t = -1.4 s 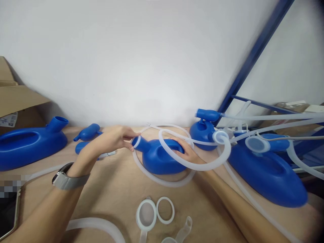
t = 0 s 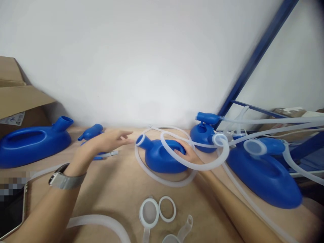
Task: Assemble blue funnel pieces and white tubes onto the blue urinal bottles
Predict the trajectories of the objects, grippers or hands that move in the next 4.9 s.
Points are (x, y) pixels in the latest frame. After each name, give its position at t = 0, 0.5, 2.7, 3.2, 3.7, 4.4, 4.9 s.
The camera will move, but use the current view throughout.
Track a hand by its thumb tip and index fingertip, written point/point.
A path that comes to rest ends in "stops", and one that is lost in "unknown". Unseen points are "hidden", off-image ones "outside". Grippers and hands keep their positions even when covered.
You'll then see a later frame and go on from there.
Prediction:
blue urinal bottle: (165, 157) (164, 149) (167, 140) stops
blue funnel piece: (87, 144) (102, 146) (170, 156) (171, 156) (171, 156) (174, 154) (176, 156)
white plastic ring: (149, 212) (149, 212) (146, 180) (136, 158) (153, 148) (156, 148) (158, 152)
translucent cap with strap: (148, 215) (148, 215) (149, 183) stops
left hand: (131, 141)/(132, 136) (100, 148)/(100, 141) (139, 187)/(142, 182) (145, 157)/(138, 161) (157, 151)/(154, 147) (157, 159)/(159, 138) (158, 162)/(160, 143)
right hand: (173, 149)/(170, 139) (172, 151)/(175, 153) (167, 169)/(163, 139) (167, 171)/(164, 136) (166, 169)/(165, 135) (174, 151)/(166, 141) (175, 150)/(165, 146)

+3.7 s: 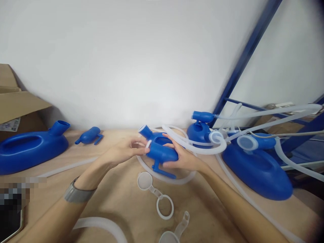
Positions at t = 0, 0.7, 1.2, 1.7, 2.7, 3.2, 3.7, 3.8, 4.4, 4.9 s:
blue funnel piece: (163, 154) (165, 151) (167, 154) (170, 154) (167, 156) (169, 151) (168, 154) (167, 157) (162, 157) (164, 154)
white plastic ring: (148, 148) (151, 148) (153, 151) (155, 152) (152, 155) (155, 147) (153, 152) (152, 156) (147, 153) hidden
translucent cap with strap: (145, 182) (145, 182) (145, 182) (145, 182) (145, 182) (141, 174) (137, 167) (136, 166) (140, 141) (146, 146)
left hand: (152, 150)/(150, 147) (153, 158)/(155, 138) (153, 161)/(156, 143) (155, 161)/(158, 144) (157, 155)/(154, 160) unknown
right hand: (162, 168)/(161, 135) (168, 150)/(162, 141) (170, 149)/(161, 145) (170, 149)/(163, 146) (165, 158)/(161, 146) (168, 155)/(165, 141) (167, 160)/(162, 145) (167, 162)/(161, 147) (166, 149)/(156, 148) (168, 141)/(154, 147)

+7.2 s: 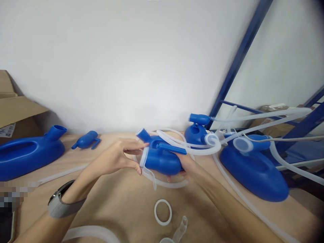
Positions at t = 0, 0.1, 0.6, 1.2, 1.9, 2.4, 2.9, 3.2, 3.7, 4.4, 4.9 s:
blue funnel piece: (163, 161) (163, 161) (164, 163) (164, 158) (151, 154) (152, 154) (153, 155) (156, 159) (155, 160) (140, 161) (113, 174)
translucent cap with strap: (144, 158) (145, 158) (145, 159) (147, 152) (140, 147) (144, 151) (144, 154) (147, 157) (148, 157) (129, 149) (102, 163)
white tube with cap: (165, 185) (165, 185) (165, 185) (165, 185) (165, 185) (165, 185) (165, 185) (165, 185) (165, 185) (165, 185) (148, 174)
left hand: (144, 172)/(152, 144) (144, 172)/(152, 143) (144, 174)/(153, 147) (151, 166)/(154, 144) (148, 145)/(143, 138) (150, 149)/(149, 142) (151, 149)/(150, 148) (151, 151)/(152, 150) (154, 151)/(154, 150) (141, 151)/(136, 153) (122, 155)/(119, 156)
right hand: (163, 143)/(160, 144) (164, 142)/(160, 143) (162, 146)/(159, 154) (164, 143)/(156, 147) (153, 156)/(148, 145) (155, 153)/(149, 149) (157, 155)/(148, 151) (159, 158)/(151, 151) (161, 157)/(150, 144) (150, 163)/(147, 151) (150, 178)/(143, 173)

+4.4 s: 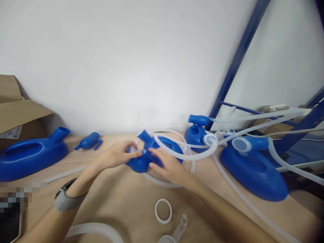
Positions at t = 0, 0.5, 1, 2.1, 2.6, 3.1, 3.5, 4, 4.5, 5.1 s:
blue urinal bottle: (165, 148) (165, 148) (165, 148) (165, 148) (165, 148) (165, 148) (165, 148) (165, 148) (157, 151) (157, 154)
blue funnel piece: (140, 161) (115, 173) (130, 169) stops
translucent cap with strap: (131, 149) (104, 162) (123, 157) stops
white tube with cap: (162, 184) (148, 174) (152, 172) (126, 148) (132, 169) (145, 176) (133, 201) (122, 212) (126, 213) (128, 205)
left hand: (142, 152)/(137, 153) (124, 155)/(121, 156) (131, 154)/(130, 141) (112, 119)/(105, 117) (130, 138)/(126, 139) (129, 166)/(134, 160) (127, 134)/(126, 124) (137, 126)/(139, 122) (139, 128)/(139, 123) (141, 132)/(140, 133)
right hand: (151, 163)/(147, 151) (150, 178)/(144, 173) (162, 149)/(162, 152) (184, 145)/(179, 142) unknown

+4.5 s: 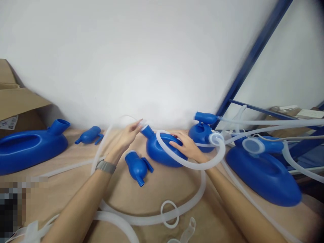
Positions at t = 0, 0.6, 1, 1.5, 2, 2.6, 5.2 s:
blue urinal bottle: (165, 150) (165, 153) (165, 156) (165, 157) (164, 157) (166, 158) (169, 160)
white tube with cap: (134, 220) (135, 210) (132, 216) (129, 217) (127, 216) (126, 218) (106, 222)
looped white tube: (192, 165) (192, 165) (192, 165) (192, 165) (192, 165) (216, 149) (211, 142)
left hand: (144, 124)/(143, 118) (146, 128)/(144, 129) (145, 136)/(146, 128) (149, 137)/(147, 134) (151, 138)/(146, 132) (150, 136)/(147, 134) (145, 139)/(151, 137)
right hand: (170, 140)/(167, 134) (162, 151)/(155, 140) (163, 146)/(164, 132) (160, 155)/(161, 138) (155, 166)/(154, 139) (164, 142)/(192, 127) (165, 145)/(182, 124)

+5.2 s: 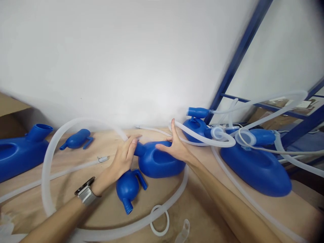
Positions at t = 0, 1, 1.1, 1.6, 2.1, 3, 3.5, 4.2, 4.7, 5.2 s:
white tube with cap: (91, 235) outside (44, 227) (49, 223) (45, 226) (55, 211) (54, 211) (55, 210) (52, 214) (51, 214)
looped white tube: (202, 139) (206, 141) (206, 141) (205, 141) (204, 142) (200, 155) stops
left hand: (135, 139)/(142, 137) (147, 140)/(136, 126) (147, 140)/(135, 127) (144, 138)/(137, 130) (143, 135)/(138, 131) (145, 137)/(144, 142) (143, 135)/(145, 139) (147, 137)/(145, 138) (145, 136)/(146, 136) (145, 135)/(145, 135)
right hand: (157, 144)/(174, 121) (157, 142)/(171, 120) (157, 141)/(170, 121) (158, 141)/(168, 121) (158, 142)/(167, 120) (155, 142)/(155, 132) (148, 143)/(145, 140) (147, 143)/(149, 140) (147, 143)/(150, 139) (149, 142)/(150, 139)

